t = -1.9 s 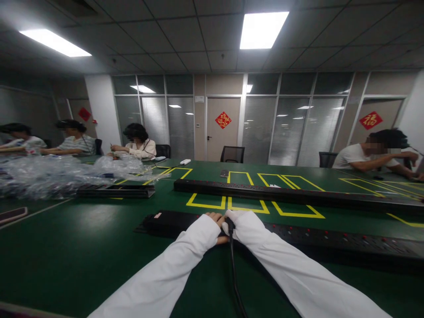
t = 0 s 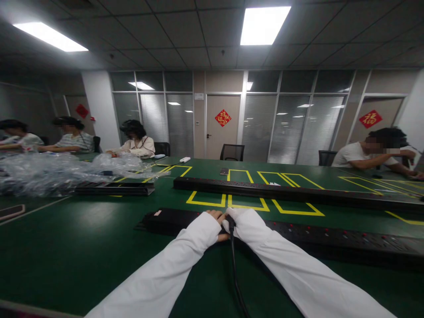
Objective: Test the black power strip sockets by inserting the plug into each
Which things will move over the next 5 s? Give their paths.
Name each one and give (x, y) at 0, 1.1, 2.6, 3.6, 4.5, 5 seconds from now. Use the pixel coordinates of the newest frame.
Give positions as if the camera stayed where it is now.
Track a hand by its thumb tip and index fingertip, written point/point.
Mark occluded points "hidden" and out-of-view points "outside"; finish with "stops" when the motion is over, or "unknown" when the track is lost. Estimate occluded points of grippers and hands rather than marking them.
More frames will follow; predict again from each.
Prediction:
black plug with cord: (231, 222) (231, 220) (250, 206) (249, 215) (247, 220) (238, 224)
long black power strip: (286, 234) (286, 231) (284, 229) (296, 230) (292, 228) (282, 233)
right hand: (226, 220)/(230, 217) (226, 219)/(229, 217) (235, 203)/(235, 205) (240, 212)/(244, 215) (239, 215)/(243, 218) (231, 219)/(236, 219)

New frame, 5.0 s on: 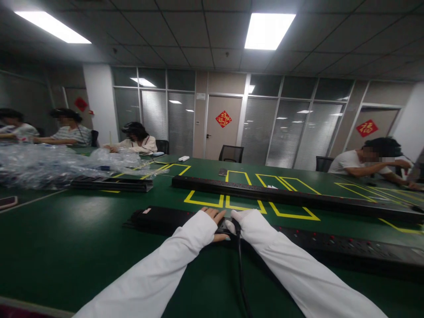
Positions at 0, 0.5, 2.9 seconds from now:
black plug with cord: (237, 226) (223, 223) hidden
long black power strip: (280, 237) (268, 233) (268, 233)
left hand: (228, 236)/(226, 211) (220, 233)/(217, 219) (220, 233)/(218, 220)
right hand: (230, 220)/(234, 221) (219, 219)/(221, 218) unknown

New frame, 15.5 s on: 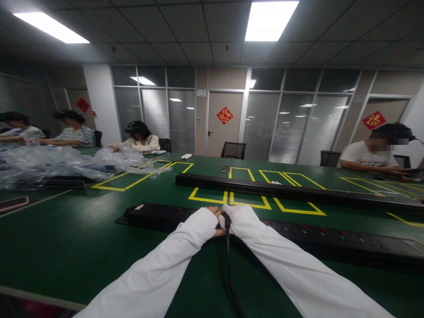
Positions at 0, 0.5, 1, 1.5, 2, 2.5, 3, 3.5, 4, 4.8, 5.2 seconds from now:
black plug with cord: (227, 221) (227, 221) (227, 221) (227, 221) (227, 221) (228, 220) (230, 215) (256, 209) (247, 219) (223, 221) (224, 221)
long black power strip: (274, 230) (274, 230) (275, 231) (274, 231) (274, 231) (275, 231) (275, 231) (281, 231) (280, 230) (265, 229) (266, 228)
right hand: (223, 218)/(225, 216) (223, 218)/(225, 216) (223, 217)/(226, 216) (223, 218)/(226, 216) (223, 218)/(225, 216) (223, 216)/(226, 215) (223, 214)/(226, 211) (244, 201)/(246, 209) (239, 214)/(242, 214) (221, 215)/(223, 213) (220, 217)/(223, 214)

